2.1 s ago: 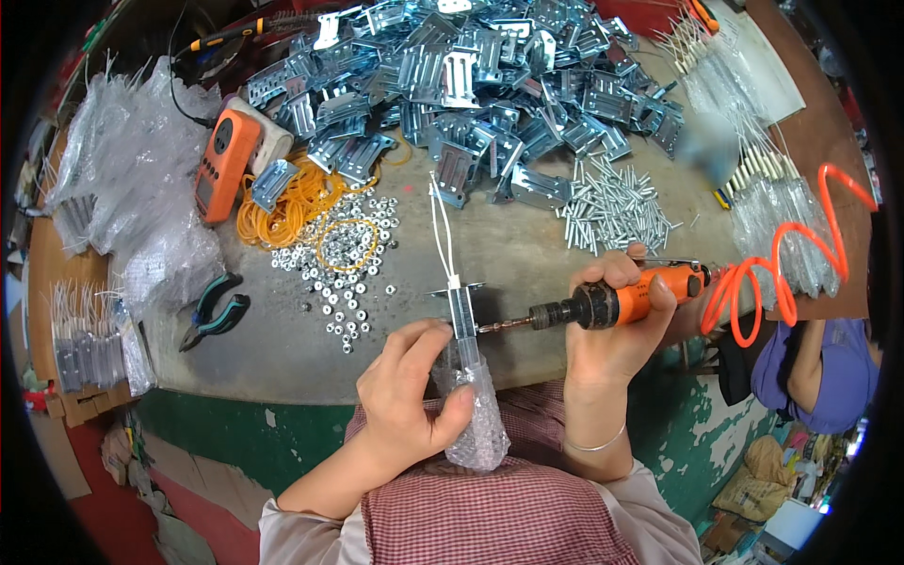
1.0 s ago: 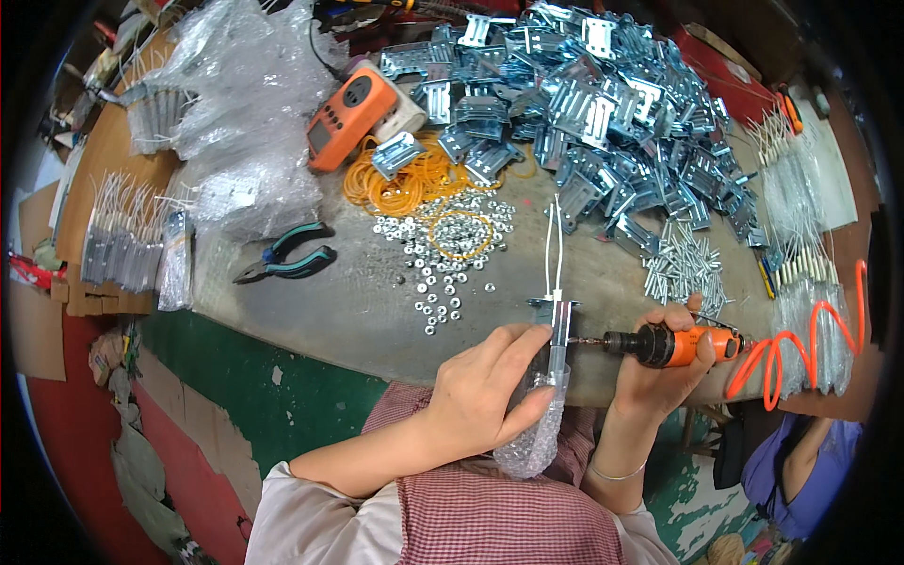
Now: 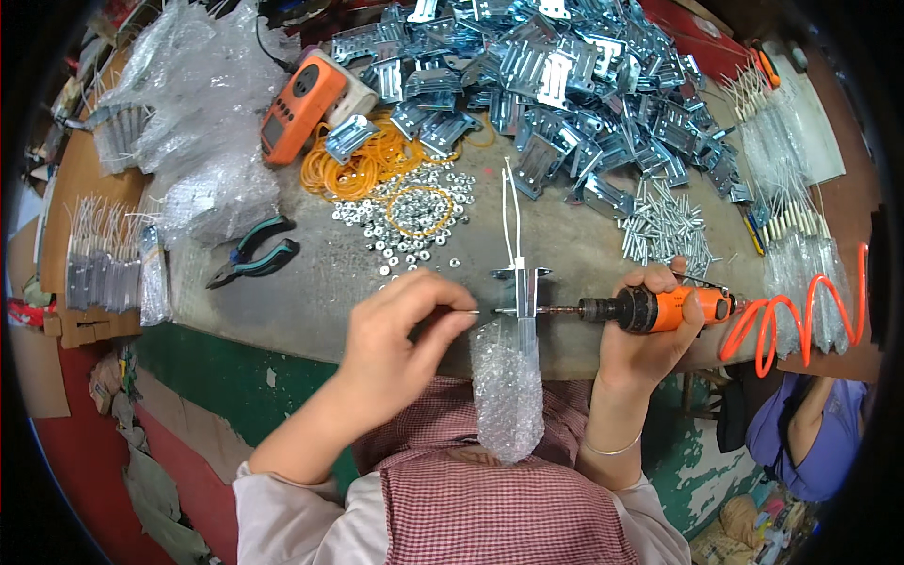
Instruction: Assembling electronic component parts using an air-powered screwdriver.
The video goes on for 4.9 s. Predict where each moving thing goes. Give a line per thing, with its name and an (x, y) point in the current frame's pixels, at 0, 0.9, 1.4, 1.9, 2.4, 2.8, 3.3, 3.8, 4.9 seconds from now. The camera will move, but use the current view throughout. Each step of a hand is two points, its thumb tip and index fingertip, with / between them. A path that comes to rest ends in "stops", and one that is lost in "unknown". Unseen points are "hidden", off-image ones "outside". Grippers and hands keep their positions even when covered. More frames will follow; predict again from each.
orange air screwdriver: (653, 309) (649, 317) (651, 319) (651, 314) (653, 318) (657, 318) (658, 323) (650, 311) (673, 318)
bubble-wrapped heating element with white leads: (516, 347) (516, 340) (517, 339) (517, 339) (520, 342) (525, 342) (531, 358) (515, 352) (508, 352)
small steel nut: (473, 312) (500, 328) (501, 331) (502, 332) (507, 332) (513, 330) hidden hidden hidden
left hand: (461, 313)/(457, 306) (494, 340)/(490, 321) (494, 341)/(491, 323) (496, 340)/(493, 322) (500, 336)/(496, 326) (502, 335)/(502, 326) (517, 331)/(518, 338) (495, 328)/(497, 327) (514, 367)/(477, 309)
right hand: (697, 297)/(683, 263) (699, 306)/(686, 270) (700, 306)/(686, 271) (701, 297)/(685, 263) (704, 302)/(688, 265) (705, 304)/(692, 269) (695, 320)/(684, 289) (691, 296)/(678, 266) (724, 301)/(706, 270)

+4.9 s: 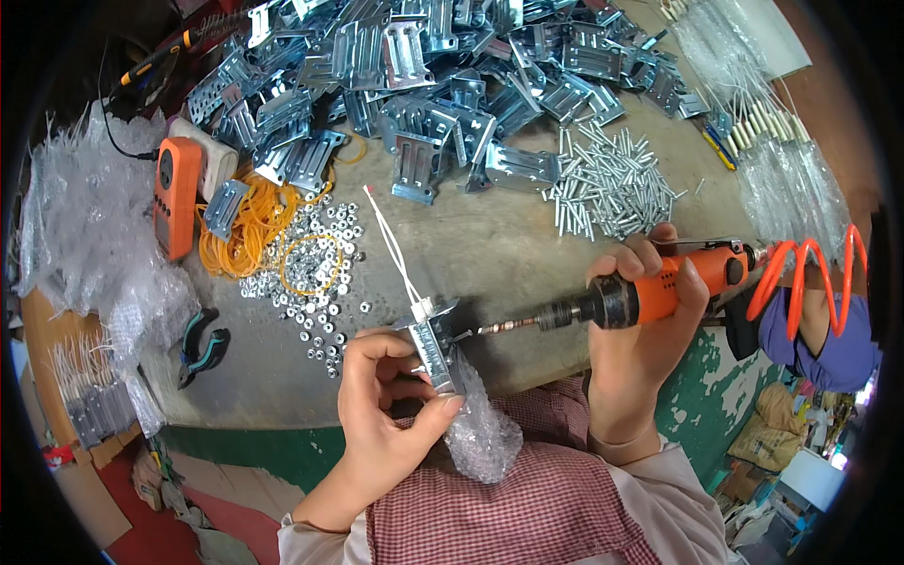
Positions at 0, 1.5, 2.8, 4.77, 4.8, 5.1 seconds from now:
orange air screwdriver: (636, 295) (626, 294) (619, 286) (631, 285) stops
bubble-wrapped heating element with white leads: (449, 384) (505, 380) (432, 343) (503, 372) stops
teal-handled pliers: (202, 349) (202, 349) hidden (279, 420) (284, 428) (299, 427)
left hand: (460, 398)/(404, 348) (412, 382)/(407, 373) (394, 369)/(402, 356) (306, 454)/(319, 423) (301, 457)/(317, 418) (307, 462)/(315, 352)
right hand: (696, 265)/(668, 226) (650, 270)/(624, 234) (580, 265)/(572, 249) (658, 256)/(623, 229) stops

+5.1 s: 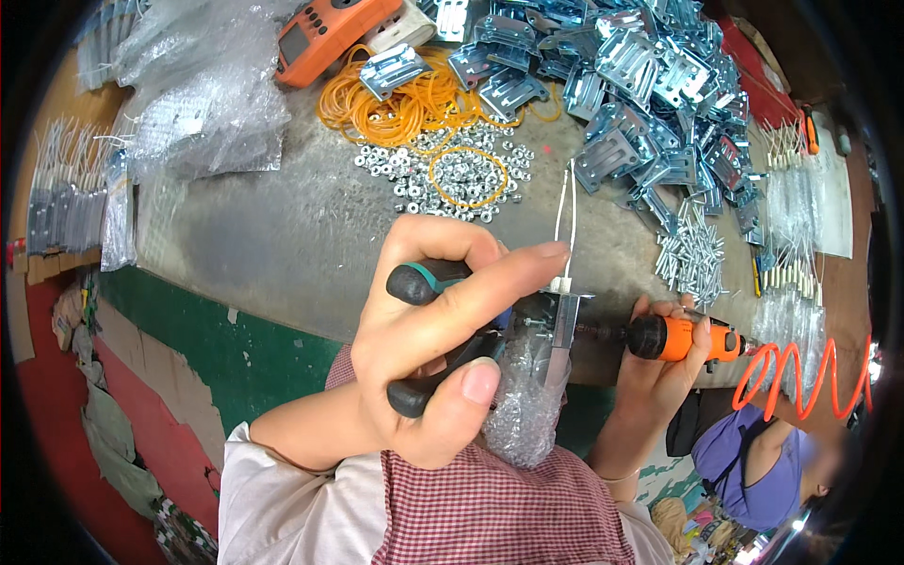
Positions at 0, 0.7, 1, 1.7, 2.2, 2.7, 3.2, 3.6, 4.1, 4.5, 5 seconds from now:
orange air screwdriver: (671, 339) (665, 343) (654, 344) (653, 349) (649, 330) (700, 322) (740, 349) stops
bubble-wrapped heating element with white leads: (545, 364) (547, 368) (570, 347) (597, 333) (515, 360) (479, 337) (504, 305) (530, 385) (483, 262) (469, 316) (281, 289)
teal-handled pliers: (445, 336) (477, 362) (465, 365) (444, 360) (201, 211) (252, 184) stops
yellow rubber band: (468, 177) (468, 177) (468, 177) (468, 177) (468, 177) hidden hidden hidden hidden hidden (469, 195)
left hand: (483, 382)/(516, 261) (539, 394)/(565, 284) (524, 431)/(585, 313) (499, 446)/(575, 298) (262, 203)/(268, 159) (455, 355)/(459, 270) (442, 328)/(466, 273) (544, 399)/(676, 423) (420, 380)/(435, 278) (470, 397)/(486, 311) (296, 321)/(330, 283)
right hand: (706, 322)/(689, 297) (705, 322)/(687, 304) (702, 325)/(683, 312) (707, 327)/(685, 307) (696, 312)/(678, 292) (713, 318)/(714, 289) (731, 329)/(760, 316) (495, 405)/(503, 347) (437, 406)/(428, 384) (456, 414)/(447, 365) (475, 218)/(483, 203)

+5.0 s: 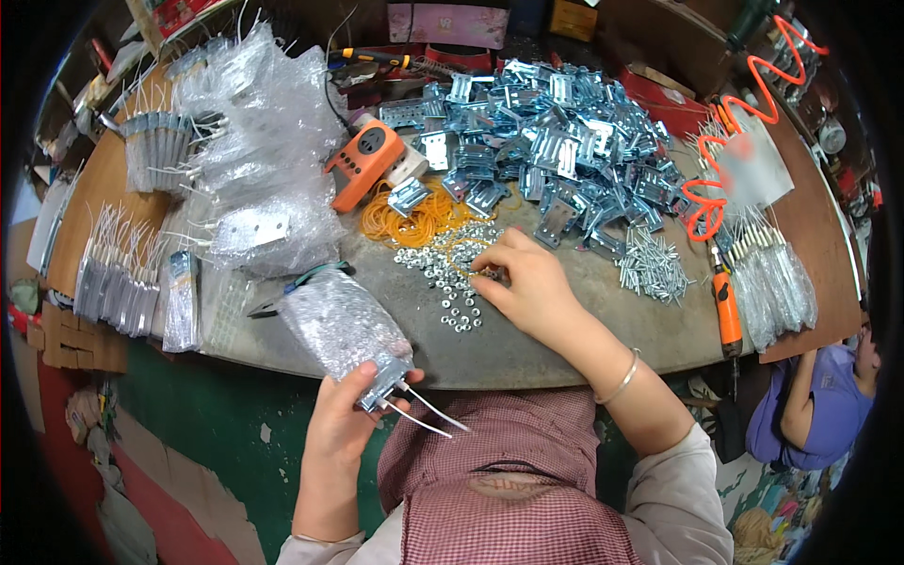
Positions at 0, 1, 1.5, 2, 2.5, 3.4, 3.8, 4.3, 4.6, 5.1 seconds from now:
bubble-wrapped heating element with white leads: (353, 346) (543, 372) (611, 404) (501, 287) (509, 345) (555, 424) (586, 324) (189, 326) (171, 305) (179, 293)
yellow rubber band: (473, 268) hidden hidden hidden (581, 381) (488, 380) (512, 295) hidden hidden hidden
left hand: (369, 363)/(387, 344) (471, 397)/(470, 343) (500, 426)/(505, 371) (443, 296)/(437, 255) (434, 376)/(434, 314) (484, 394)/(471, 363) (456, 354)/(421, 299) (267, 308)/(203, 270) (184, 280)/(144, 273) (200, 261)/(156, 255)
right hand: (480, 283)/(483, 272) (525, 314)/(505, 297) (553, 314)/(530, 315) (534, 379)/(528, 352) (623, 415)/(528, 313) (501, 400)/(513, 362) (511, 350)/(519, 310) (551, 380)/(546, 358) (582, 343)/(577, 337) (570, 349)/(565, 342)

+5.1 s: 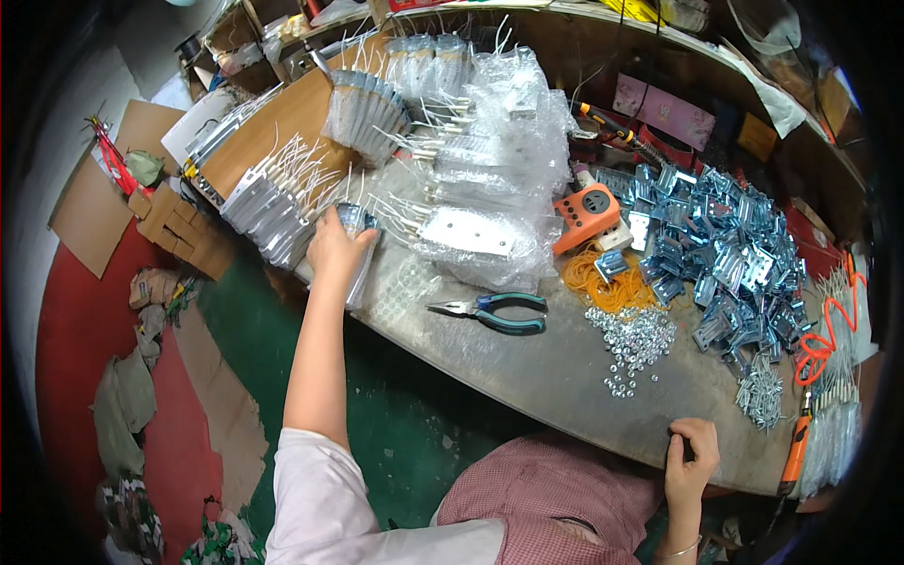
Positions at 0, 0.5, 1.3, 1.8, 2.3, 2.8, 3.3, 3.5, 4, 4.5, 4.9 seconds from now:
bubble-wrapped heating element with white leads: (355, 254) (350, 252) hidden hidden (377, 268) stops
bubble-wrapped heating element with white leads: (476, 233) (476, 233) (567, 306) (629, 360) (667, 429) (650, 495) (647, 494) (644, 495) (661, 495) (640, 484) (645, 489)
blue steel bracket: hidden hidden hidden hidden hidden (734, 351) (697, 402) (689, 436) (671, 457) (650, 443) (652, 448)
left hand: (375, 234)/(329, 207) (372, 236)/(332, 214) (434, 237)/(437, 191) (650, 405)/(686, 366) (703, 431)/(691, 361) (652, 478)/(656, 468) (652, 478)/(653, 474) (647, 476)/(648, 481) (666, 479)/(664, 482) (638, 436)/(649, 461) (644, 442)/(650, 471)
right hand: (679, 439)/(678, 432) (676, 436)/(677, 430) (661, 429)/(664, 429) (614, 407)/(631, 382) (651, 465)/(635, 437) (726, 373)/(735, 353) (700, 425)/(711, 404) (694, 448)/(711, 421) (683, 456)/(695, 447) (767, 428)/(771, 424) (754, 438)/(761, 430)

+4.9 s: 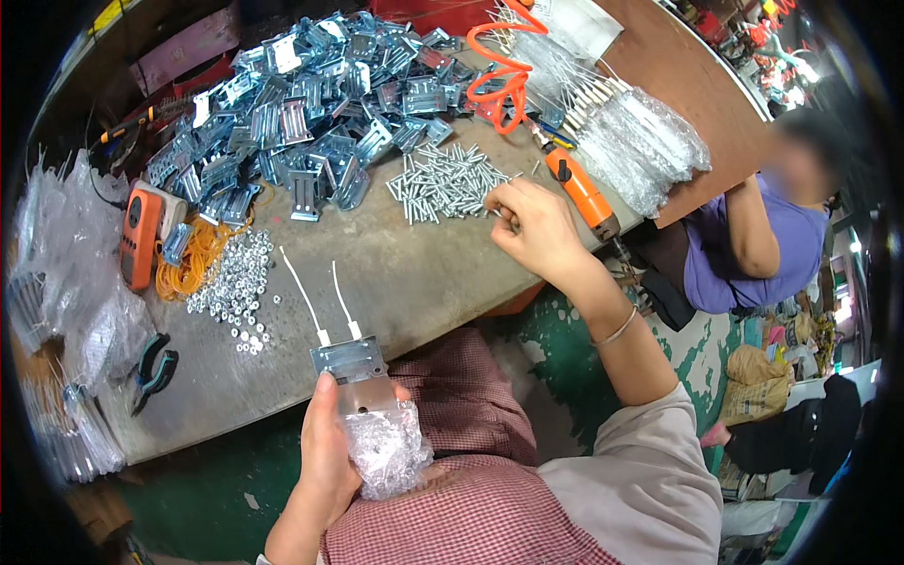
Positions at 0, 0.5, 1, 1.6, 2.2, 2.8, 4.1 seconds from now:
bubble-wrapped heating element with white leads: (371, 410) (378, 403) (382, 404) (377, 416) (385, 340) stops
blue steel bracket: (347, 359) (354, 351) (361, 358) (352, 343) (368, 269) (367, 265) (360, 259)
blue steel bracket: (305, 195) (305, 195) (305, 195) (305, 195) (300, 195) (279, 294) (340, 269)
steel screws: (493, 212) (468, 292) (391, 357) (335, 373) (355, 290) (354, 289) (350, 282)
left hand: (320, 368)/(380, 373) (334, 361)/(390, 364) (342, 368)/(384, 353) (384, 384)/(376, 344) (283, 219)/(284, 186) (251, 303)/(248, 248) (335, 271)/(323, 253)
right hand: (503, 224)/(502, 210) (464, 285)/(460, 277) (399, 369)/(399, 357) (361, 387)/(346, 365) (395, 356)/(380, 263) (390, 348)/(381, 261) (382, 351)/(377, 263)

